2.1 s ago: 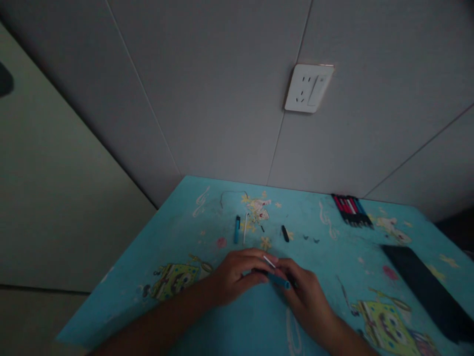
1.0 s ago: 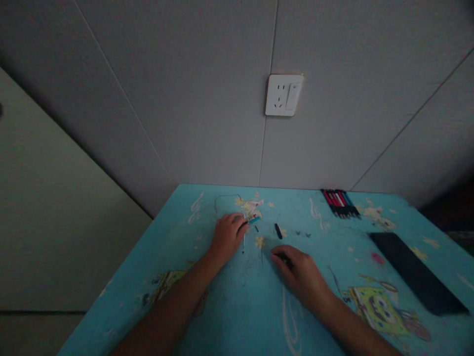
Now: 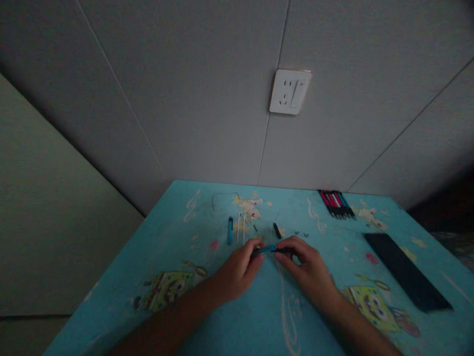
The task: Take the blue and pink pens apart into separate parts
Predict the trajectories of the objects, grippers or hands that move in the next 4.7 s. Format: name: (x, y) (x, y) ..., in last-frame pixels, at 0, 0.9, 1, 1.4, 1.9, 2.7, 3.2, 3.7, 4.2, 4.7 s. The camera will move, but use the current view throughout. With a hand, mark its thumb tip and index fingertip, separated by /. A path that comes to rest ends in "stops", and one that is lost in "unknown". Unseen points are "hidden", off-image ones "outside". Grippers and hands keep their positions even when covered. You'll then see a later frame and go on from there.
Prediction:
blue pen barrel: (265, 249) (261, 246) (260, 249) (260, 250) (261, 243) (260, 260) (263, 263) (253, 252) (246, 233) (230, 229)
black pen grip: (286, 252) (276, 254) (273, 257) (274, 246) (277, 230) stops
left hand: (261, 258)/(265, 246) (262, 254)/(265, 258) (262, 255)/(263, 260) (257, 256)/(261, 253) (258, 254)/(261, 243) (257, 265)/(257, 263) (260, 267)/(256, 270) (257, 252)/(260, 258) (248, 238)/(254, 237) (229, 223)/(228, 217)
right hand: (279, 255)/(276, 250) (274, 260)/(269, 250) (272, 263)/(270, 254) (278, 253)/(275, 247) (285, 231)/(285, 229) (271, 257)/(273, 274) (272, 268)/(270, 274) (268, 264)/(260, 271) (267, 256)/(261, 253) (253, 275)/(250, 275)

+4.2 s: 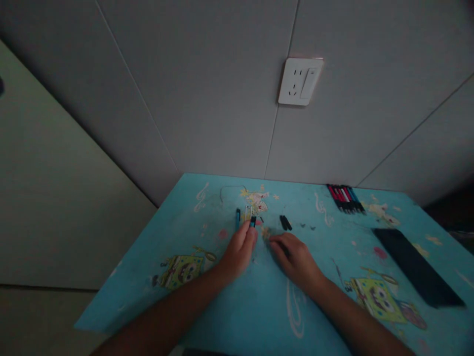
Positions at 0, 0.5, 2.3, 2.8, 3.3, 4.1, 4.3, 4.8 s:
blue pen barrel: (253, 223) (238, 219) (290, 229) (271, 223) (217, 196) (226, 207) (226, 210) (229, 205)
left hand: (255, 228)/(261, 228) (236, 214)/(236, 208) (267, 213)/(285, 228) (253, 209)/(257, 203) (221, 199)/(217, 189) (229, 210)/(227, 204) (230, 210)/(228, 205) (232, 208)/(229, 197)
right hand: (273, 246)/(267, 243) (259, 263)/(257, 263) unknown

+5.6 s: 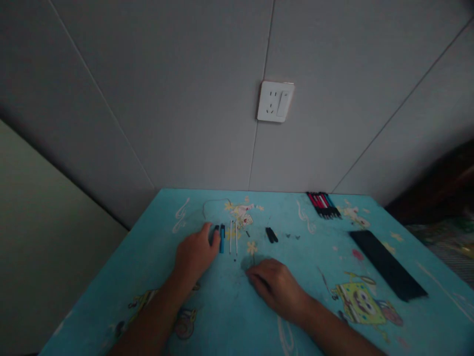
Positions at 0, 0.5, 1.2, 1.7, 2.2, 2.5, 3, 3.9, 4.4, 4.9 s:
pink pen barrel: (313, 200) (313, 200) (314, 202) (246, 249) (250, 254) (251, 254) (258, 265) (251, 268) (248, 264) (250, 268)
black pen grip: hidden hidden hidden (262, 253) (269, 258) (271, 255) (269, 259) (265, 268) (261, 262) (262, 265)
left hand: (216, 233)/(210, 226) (217, 235)/(213, 228) (221, 238)/(218, 225) (236, 246)/(239, 241) (241, 254)/(239, 253) (243, 258)/(241, 257) (253, 276)/(253, 267) (250, 271)/(245, 271) (244, 267)/(237, 272) (244, 267)/(238, 273)
right hand: (254, 279)/(247, 278) (319, 216)/(318, 212) (322, 212)/(322, 215) (275, 254)/(263, 250) (276, 258)/(278, 275) (278, 256)/(281, 271) (271, 262)/(264, 265) (276, 267)/(277, 278) (274, 266)/(266, 263) (274, 262)/(262, 261)

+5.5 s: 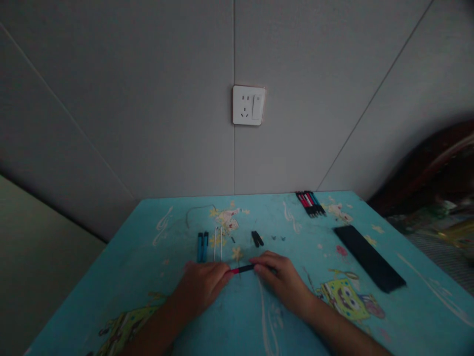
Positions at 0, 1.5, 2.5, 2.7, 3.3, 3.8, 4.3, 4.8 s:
pink pen barrel: (233, 271) (227, 262) (238, 279) (238, 278) (240, 281) (238, 282) (236, 270) hidden
black pen grip: (247, 268) (239, 256) (250, 277) (251, 276) (252, 280) (249, 280) (256, 268) (279, 253)
white ink refill: hidden hidden hidden hidden hidden hidden (245, 269) (244, 254)
small metal pen tip: hidden (284, 240) (273, 239) stops
left hand: (230, 274)/(226, 278) (226, 265)/(225, 268) (234, 281)/(226, 285) (235, 281)/(227, 284) (236, 284)/(227, 288) (235, 282)/(228, 287) (231, 276)/(238, 265) (219, 269)/(234, 256)
right hand: (257, 268)/(250, 265) (290, 241)/(287, 236) (250, 284)/(245, 278) (252, 281)/(251, 276) (250, 286)/(248, 282) (250, 285)/(249, 284) (255, 272)/(250, 271) (273, 253)/(267, 251)

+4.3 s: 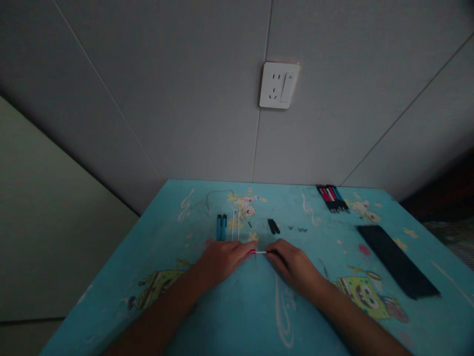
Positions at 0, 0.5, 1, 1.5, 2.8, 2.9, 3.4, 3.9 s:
black pen grip: (272, 226) (272, 226) (272, 226) (272, 226) (271, 227) (269, 227) (262, 227) (262, 227)
pink pen barrel: (252, 252) hidden hidden hidden hidden hidden (228, 223) (226, 230)
black pen grip: (273, 252) (298, 241) (296, 242) (289, 237) (280, 223) stops
white ink refill: (261, 252) (260, 238) (257, 234) (257, 233) (258, 241) (258, 240) (262, 229) (231, 226)
left hand: (248, 257)/(254, 248) (236, 249)/(250, 239) (234, 246)/(249, 235) (235, 245)/(249, 235) (241, 251)/(251, 242) (242, 251)/(251, 242) (226, 230)/(232, 222) (236, 230)/(238, 234)
right hand: (272, 256)/(266, 255) (290, 241)/(284, 238) (286, 242)/(286, 244) (284, 237)/(279, 226) (280, 233)/(283, 223) (276, 235)/(276, 222) (277, 241)/(274, 238) (245, 240)/(241, 242)

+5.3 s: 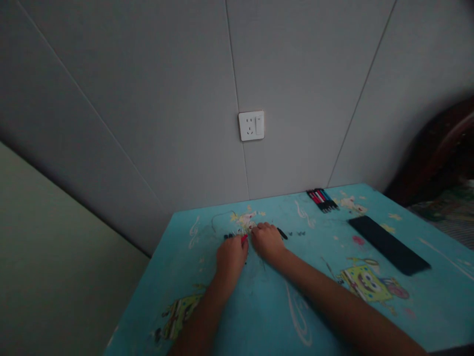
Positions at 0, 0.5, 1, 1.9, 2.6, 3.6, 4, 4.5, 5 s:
pink pen barrel: (244, 240) (263, 253) (282, 230) (227, 228) (231, 229) (219, 257) (224, 252) hidden hidden
left hand: (246, 240)/(242, 244) (259, 256)/(263, 253) (248, 250)/(250, 248) (219, 226)/(222, 231) (229, 231)/(231, 229) (219, 238)/(216, 248) (221, 235)/(220, 246) (224, 234)/(224, 240) (228, 234)/(229, 237)
right hand: (255, 234)/(255, 235) (271, 253)/(267, 250) (284, 237)/(277, 240) (276, 223)/(270, 228) (264, 210)/(260, 209) (312, 218)/(308, 216) (319, 208)/(325, 206) (320, 208)/(327, 208) (324, 205)/(326, 207)

